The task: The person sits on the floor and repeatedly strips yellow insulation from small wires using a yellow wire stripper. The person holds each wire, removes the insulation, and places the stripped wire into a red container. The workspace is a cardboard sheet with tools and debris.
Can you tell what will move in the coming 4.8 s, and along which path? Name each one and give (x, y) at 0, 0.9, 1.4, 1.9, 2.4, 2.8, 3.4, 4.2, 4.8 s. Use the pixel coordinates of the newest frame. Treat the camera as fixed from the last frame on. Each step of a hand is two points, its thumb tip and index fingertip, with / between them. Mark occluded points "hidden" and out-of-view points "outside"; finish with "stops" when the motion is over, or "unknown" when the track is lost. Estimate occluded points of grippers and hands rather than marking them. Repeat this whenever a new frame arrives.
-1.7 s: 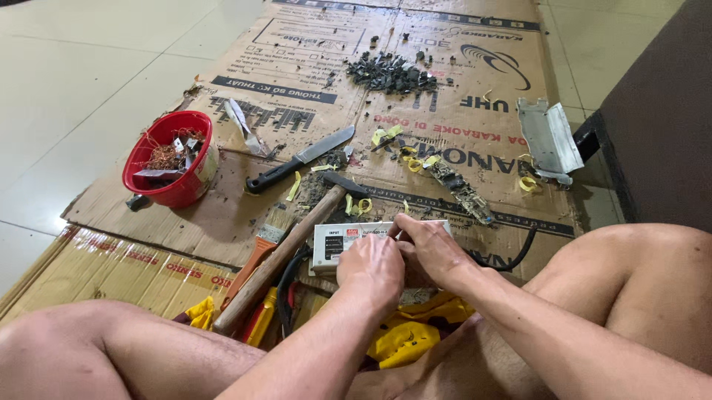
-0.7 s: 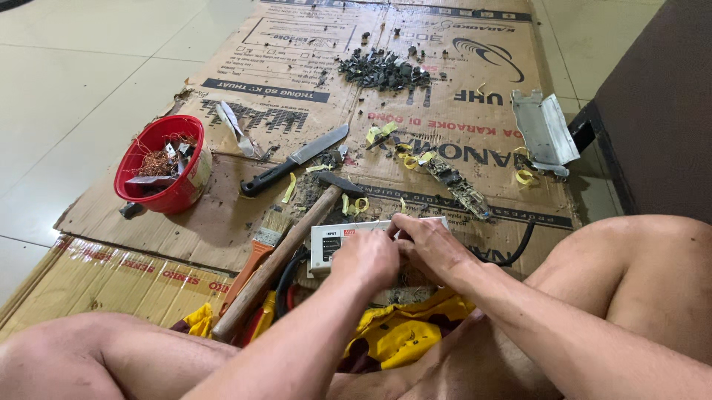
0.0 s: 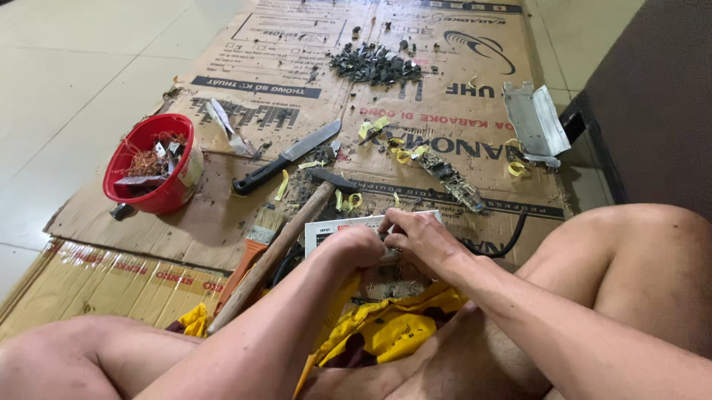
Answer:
yellow utility knife: (339, 300) (367, 242) (360, 236) (340, 309) (338, 307) (322, 307) (352, 318) (397, 320) (384, 324)
small copper wire coil with yellow tape: (386, 234) (387, 234) (385, 234) (376, 233) (382, 238) (393, 209) (402, 211) stops
left hand: (375, 277)/(372, 266) (367, 249)/(363, 267) (365, 241)/(358, 252) (362, 248)/(365, 254) (390, 231)/(382, 245) (371, 213)/(376, 231) (392, 219)/(400, 253) (406, 224)/(398, 229) (407, 225)/(388, 225)
right hand: (386, 239)/(381, 232) (383, 236)/(386, 223) (384, 231)/(386, 227) (387, 235)/(385, 225) (382, 230)/(374, 230) (398, 209)/(386, 201) (409, 206)/(404, 202) (417, 200)/(404, 202) (409, 208)/(391, 211)

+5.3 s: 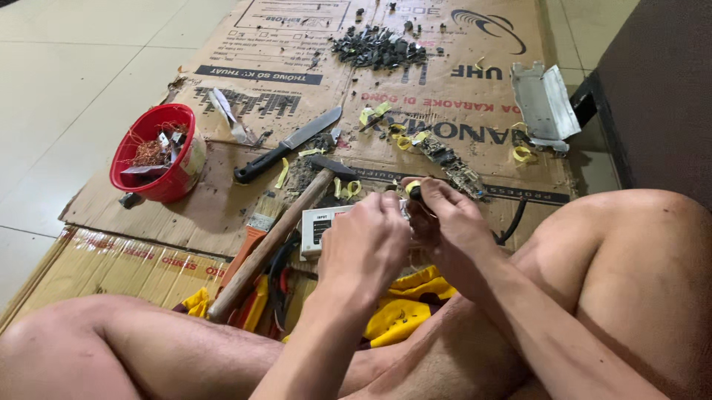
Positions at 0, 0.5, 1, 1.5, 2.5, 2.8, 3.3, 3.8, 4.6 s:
yellow utility knife: (384, 260) (394, 209) (390, 209) (369, 234) (327, 283) (338, 273) (330, 295) (267, 319) (327, 286)
small copper wire coil with yellow tape: (414, 192) (412, 190) (409, 188) (408, 186) (392, 196) (397, 200) (381, 224) (370, 235) (382, 215)
left hand: (401, 197)/(397, 224) (408, 205)/(406, 185) (408, 204)/(410, 179) (403, 196)/(404, 175) (393, 213)/(386, 223) (394, 214)/(385, 223) (388, 237)/(386, 259) (375, 247)/(371, 262) (398, 235)/(394, 255)
right hand: (425, 181)/(404, 186) (422, 183)/(414, 194) (417, 179)/(412, 184) (418, 178)/(411, 184) (405, 176)/(373, 185) (395, 177)/(375, 198) (378, 208)/(365, 232) (376, 236)/(374, 239) (378, 196)/(360, 225)

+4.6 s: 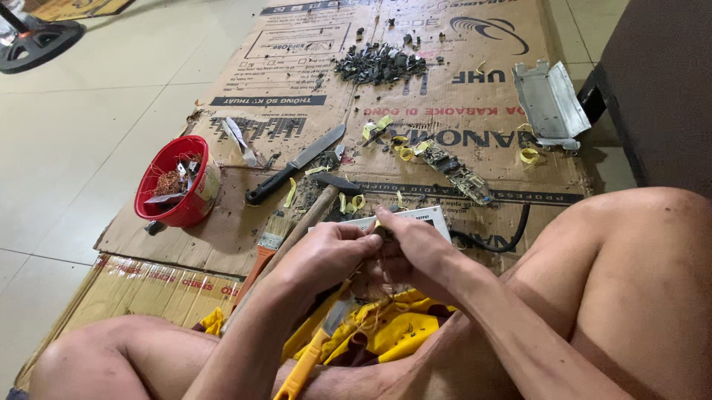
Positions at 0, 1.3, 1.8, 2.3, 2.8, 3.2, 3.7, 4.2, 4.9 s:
yellow utility knife: (325, 302) (270, 323) (221, 350) (234, 338) (243, 310) (236, 324) (296, 311) (218, 315) (299, 263)
small copper wire coil with yellow tape: (377, 229) (403, 256) (388, 222) (381, 223) (384, 228) (379, 239) (375, 250) (392, 223) (388, 207)
left hand: (393, 248)/(391, 269) (357, 238)/(355, 259) (374, 240)/(373, 262) (370, 234)/(372, 257) (373, 232)/(376, 259) (367, 239)/(368, 266) (363, 253)/(363, 272) (283, 252)/(285, 264) (370, 209)/(376, 208)
right hand: (372, 210)/(358, 240) (399, 239)/(399, 261) (397, 222)/(382, 227) (381, 217)/(380, 226) (379, 217)/(378, 243) (380, 226)/(374, 254) (372, 241)/(371, 266) (394, 211)/(389, 236) (392, 195)/(376, 200)

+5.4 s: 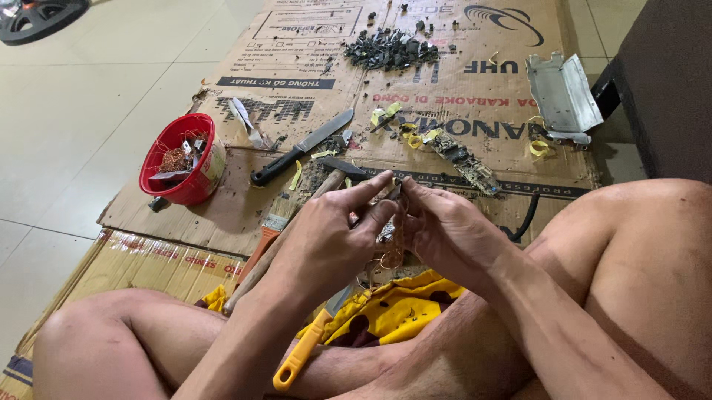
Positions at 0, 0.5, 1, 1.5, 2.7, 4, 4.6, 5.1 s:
yellow utility knife: (376, 200) (366, 264) (355, 333) hidden hidden hidden hidden (362, 198)
small copper wire coil with yellow tape: (397, 192) (395, 190) (398, 183) (408, 174) (406, 184) (408, 195) (407, 174) (392, 180)
left hand: (393, 207)/(392, 173) (392, 208)/(395, 177) (399, 185)/(406, 171) (380, 180)/(380, 164) (367, 200)/(369, 180) (408, 191)/(407, 173) (367, 201)/(369, 187) (412, 191)/(397, 189)
right hand: (406, 183)/(390, 192) (401, 184)/(382, 185) (408, 178)/(402, 176) (421, 168)/(413, 169) (423, 176)/(405, 180) (414, 171)/(403, 180) (417, 165)/(403, 175) (402, 180)/(392, 175)

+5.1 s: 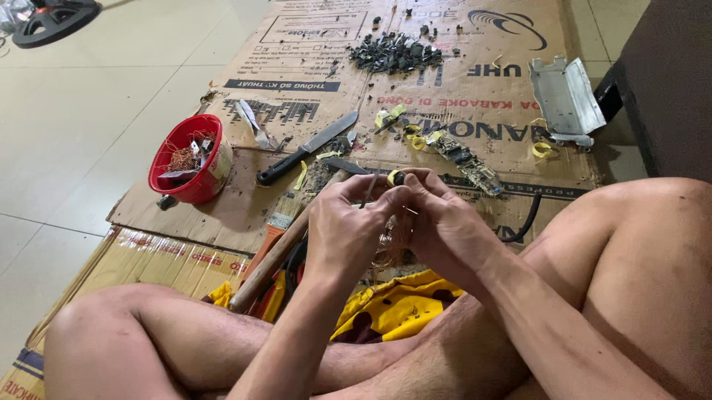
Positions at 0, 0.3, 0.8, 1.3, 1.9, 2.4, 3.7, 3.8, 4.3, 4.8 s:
yellow utility knife: (367, 194) (362, 196) (362, 204) (281, 263) (356, 226) (335, 279) (251, 214) stops
small copper wire coil with yellow tape: (396, 179) (383, 187) (376, 199) (383, 221) (376, 228) (400, 197) (404, 202) (404, 199) stops
small knife with yellow-orange handle: (323, 332) (323, 332) (323, 332) (323, 332) (323, 332) (323, 332) (394, 195) (399, 191) (406, 185) (412, 185)
left hand: (416, 188)/(401, 187) (386, 195)/(385, 182) (369, 211)/(370, 196) (377, 227)/(380, 206) (376, 237)/(381, 226) (388, 207)/(360, 196) (388, 204)/(391, 198) (398, 202)/(402, 194) (404, 195)/(407, 183) (407, 190)/(409, 170)
right hand: (406, 179)/(397, 174) (394, 188)/(377, 184) (376, 201)/(385, 203) (376, 216)/(379, 210) (374, 225)/(377, 236) (407, 193)/(400, 197) (402, 190)/(390, 192) (401, 192)/(388, 191) (408, 190)/(394, 190) (405, 197)/(395, 186)

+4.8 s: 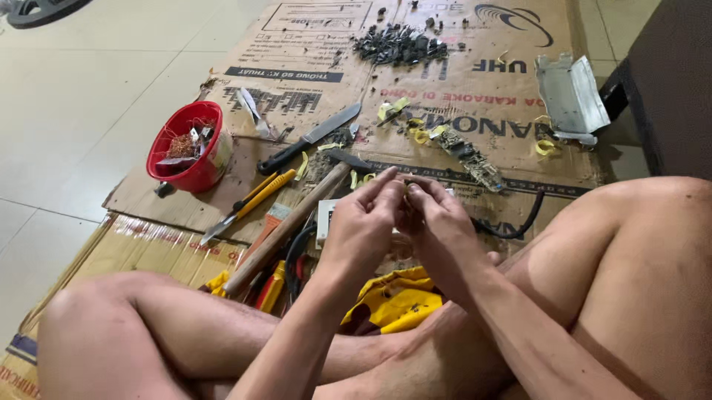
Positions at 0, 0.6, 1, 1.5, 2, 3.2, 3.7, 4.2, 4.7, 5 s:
small copper wire coil with yellow tape: (404, 193) (417, 195) (411, 190) (413, 191) (421, 196) (409, 186) (423, 204) (425, 199) (421, 193) (421, 191)
small knife with yellow-orange handle: (411, 181) (418, 180) (415, 183) (411, 187) (417, 189) hidden (420, 192) (423, 189) (418, 178) (398, 181)
left hand: (404, 186)/(405, 167) (415, 195)/(414, 181) (387, 195)/(393, 187) (413, 195)/(410, 179) (414, 196)/(411, 180) (410, 196)/(413, 176) (421, 197)/(419, 183) (418, 200)/(419, 189) (413, 188)/(419, 180) (413, 175)/(417, 183)
right hand: (401, 194)/(392, 183) (419, 185)/(403, 185) (418, 183)/(402, 176) (419, 187)/(410, 184) (425, 191)/(414, 190) (421, 183)/(412, 184) (417, 185)/(407, 192) (422, 189)/(411, 200) (434, 178)/(422, 190) (426, 173)/(411, 182)

